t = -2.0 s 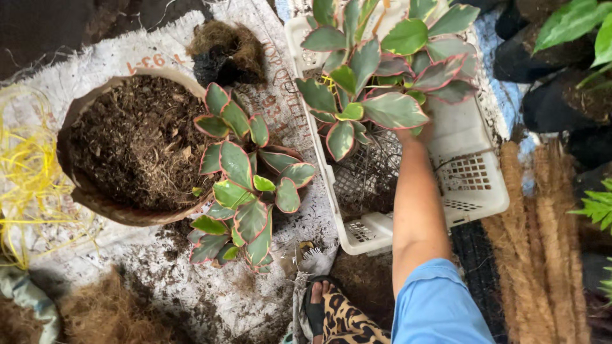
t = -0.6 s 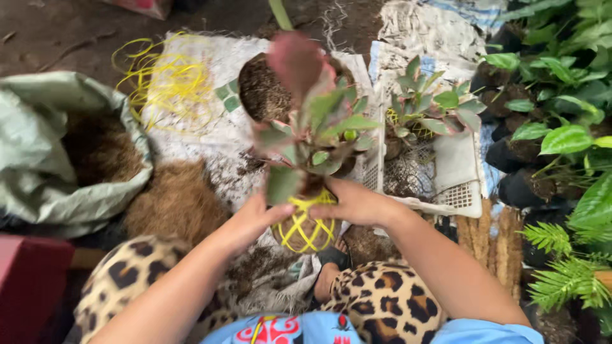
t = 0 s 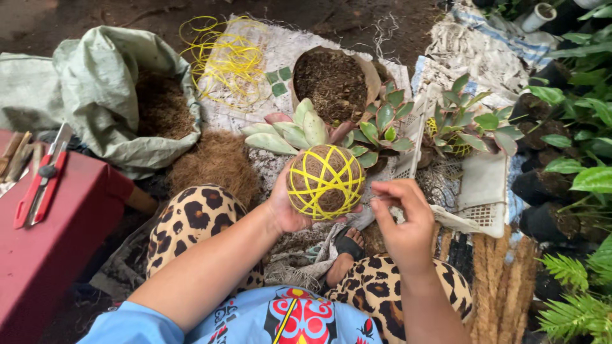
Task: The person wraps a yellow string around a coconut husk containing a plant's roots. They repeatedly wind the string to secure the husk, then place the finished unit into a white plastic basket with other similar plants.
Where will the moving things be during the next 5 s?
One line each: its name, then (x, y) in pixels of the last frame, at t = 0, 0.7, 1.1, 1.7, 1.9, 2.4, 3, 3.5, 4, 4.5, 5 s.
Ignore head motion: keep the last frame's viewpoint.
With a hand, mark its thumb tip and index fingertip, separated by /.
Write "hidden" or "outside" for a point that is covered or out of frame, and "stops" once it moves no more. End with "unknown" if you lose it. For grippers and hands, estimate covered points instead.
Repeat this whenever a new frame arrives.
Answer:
left hand: (310, 145)/(344, 130) (297, 153)/(340, 155) (299, 158)/(336, 170) (301, 160)/(336, 171) (302, 160)/(335, 172) (292, 159)/(328, 168) (284, 159)/(319, 166) (283, 161)/(315, 164) (285, 161)/(312, 164) (286, 161)/(312, 164) (286, 159)/(327, 169)
right hand: (372, 202)/(376, 185) (341, 204)/(340, 192) (347, 206)/(350, 191) (351, 207)/(356, 193) (350, 210)/(356, 199) (342, 201)/(350, 191) (336, 201)/(344, 191) (337, 203)/(345, 192) (336, 206)/(345, 200) (335, 209)/(344, 204) (338, 207)/(341, 190)

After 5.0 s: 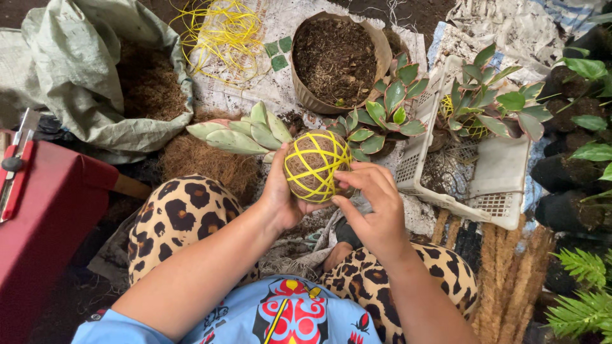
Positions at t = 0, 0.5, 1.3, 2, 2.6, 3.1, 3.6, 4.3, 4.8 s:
variegated plant in coconut husk ball: (312, 162) (311, 167) (308, 158) (310, 163) (309, 160) (305, 159) (302, 157) (302, 157) (298, 154)
yellow string: (320, 168) (319, 174) (317, 164) (317, 170) (317, 167) (314, 165) (311, 164) stops
left hand: (282, 144)/(327, 155) (283, 148)/(322, 158) (276, 139)/(321, 147) (278, 144)/(317, 150) (274, 144)/(314, 148) (271, 145)/(308, 146) (268, 146)/(304, 143) (270, 148)/(298, 143) (267, 144)/(298, 139)
right hand: (336, 199)/(339, 182) (334, 194)/(340, 191) (340, 193)/(340, 181) (336, 191)/(342, 189) (337, 192)/(346, 187) (338, 189)/(344, 183) (340, 185)/(345, 181) (340, 182)/(345, 177) (335, 181)/(339, 180)

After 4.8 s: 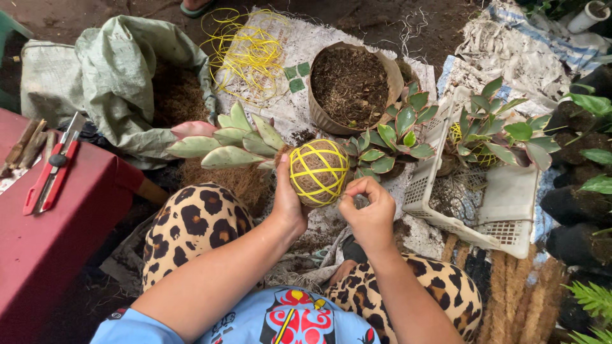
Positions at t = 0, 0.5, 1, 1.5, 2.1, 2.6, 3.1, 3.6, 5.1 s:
variegated plant in coconut husk ball: (311, 169) (306, 168) (308, 169) (309, 169) (308, 169) (309, 166) (311, 166) (315, 170) (289, 152)
yellow string: (321, 175) (316, 173) (319, 176) (321, 175) (320, 176) (317, 172) (318, 172) (322, 177) (304, 169)
left hand: (282, 157)/(311, 155) (278, 157)/(306, 153) (279, 161)/(304, 158) (281, 161)/(306, 158) (280, 160)/(308, 156) (274, 152)/(315, 146) (282, 149)/(308, 127) (291, 146)/(329, 132) (261, 136)/(291, 133)
right hand: (345, 196)/(350, 196) (342, 195)/(346, 191) (343, 198)/(345, 196) (344, 195)/(337, 200) (350, 197)/(347, 208) (372, 196)/(366, 205) (364, 207)/(362, 208) (381, 188)/(374, 191) (458, 190)/(457, 190)

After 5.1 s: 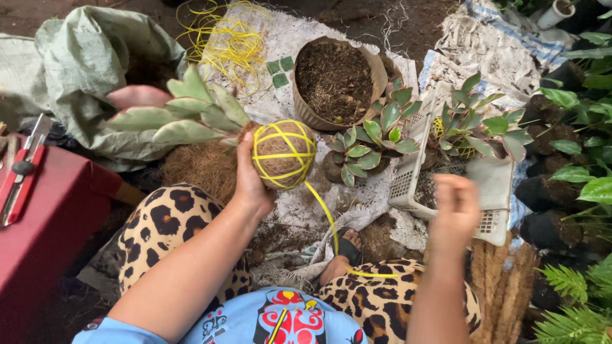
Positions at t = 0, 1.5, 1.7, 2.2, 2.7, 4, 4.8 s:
variegated plant in coconut husk ball: (275, 150) (295, 163) (298, 166) (299, 169) (304, 174) (297, 168) (295, 204)
yellow string: (292, 167) (305, 175) (308, 177) (308, 180) (316, 180) (301, 177) (301, 210)
left hand: (246, 135)/(277, 130) (268, 144)/(303, 147) (269, 145)/(303, 149) (279, 144)/(305, 153) (288, 151)/(313, 162) (276, 143)/(305, 152) (298, 177)/(308, 192)
right hand: (443, 184)/(442, 184) (332, 225)/(332, 227) (336, 196)/(333, 205) (324, 201)/(328, 208) (366, 178)/(367, 179) (320, 195)/(322, 169) (331, 195)/(335, 195)

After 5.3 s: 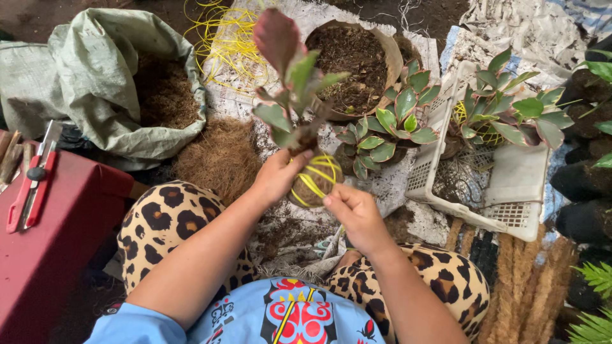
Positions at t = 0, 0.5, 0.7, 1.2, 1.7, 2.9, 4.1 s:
variegated plant in coconut husk ball: (312, 170) (292, 143) (295, 151) (315, 183) (315, 172) (300, 157) (289, 166)
yellow string: (318, 182) (301, 151) (306, 159) (324, 185) (330, 175) (317, 168) (299, 175)
left hand: (307, 154)/(307, 151) (265, 121)/(300, 128) (272, 124)/(307, 133) (312, 164)/(322, 161) (316, 161)/(316, 151) (277, 136)/(305, 143) (262, 137)/(304, 148)
right hand: (325, 200)/(338, 214) (320, 206)/(329, 212) (335, 183)/(342, 168) (342, 182)/(338, 166) (341, 185)/(336, 189) (396, 165)/(391, 170) (328, 201)/(329, 201)

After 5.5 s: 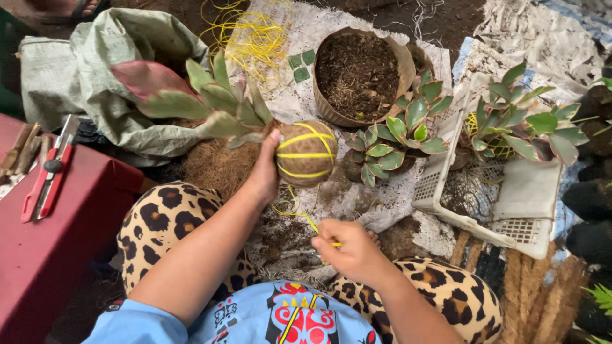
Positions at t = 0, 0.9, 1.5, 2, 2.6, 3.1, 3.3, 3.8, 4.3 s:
variegated plant in coconut husk ball: (297, 149) (292, 166) (294, 167) (296, 164) (291, 137) (295, 155) (300, 167) (301, 167) (307, 167)
yellow string: (306, 162) (300, 176) (304, 182) (311, 178) (301, 152) (307, 168) (311, 180) (314, 184) (320, 188)
left hand: (274, 134)/(294, 132) (265, 136)/(308, 147) (269, 140)/(308, 147) (273, 141)/(303, 147) (256, 123)/(292, 120) (262, 128)/(306, 133) (270, 136)/(308, 142) (276, 137)/(315, 148) (288, 137)/(322, 150)
right hand: (320, 241)/(332, 247) (323, 203)/(326, 198) (337, 200)/(332, 196) (349, 213)/(357, 223) (333, 264)/(337, 258) (335, 195)/(343, 177) (335, 194)/(341, 185) (343, 201)/(347, 212) (352, 213)/(356, 221)

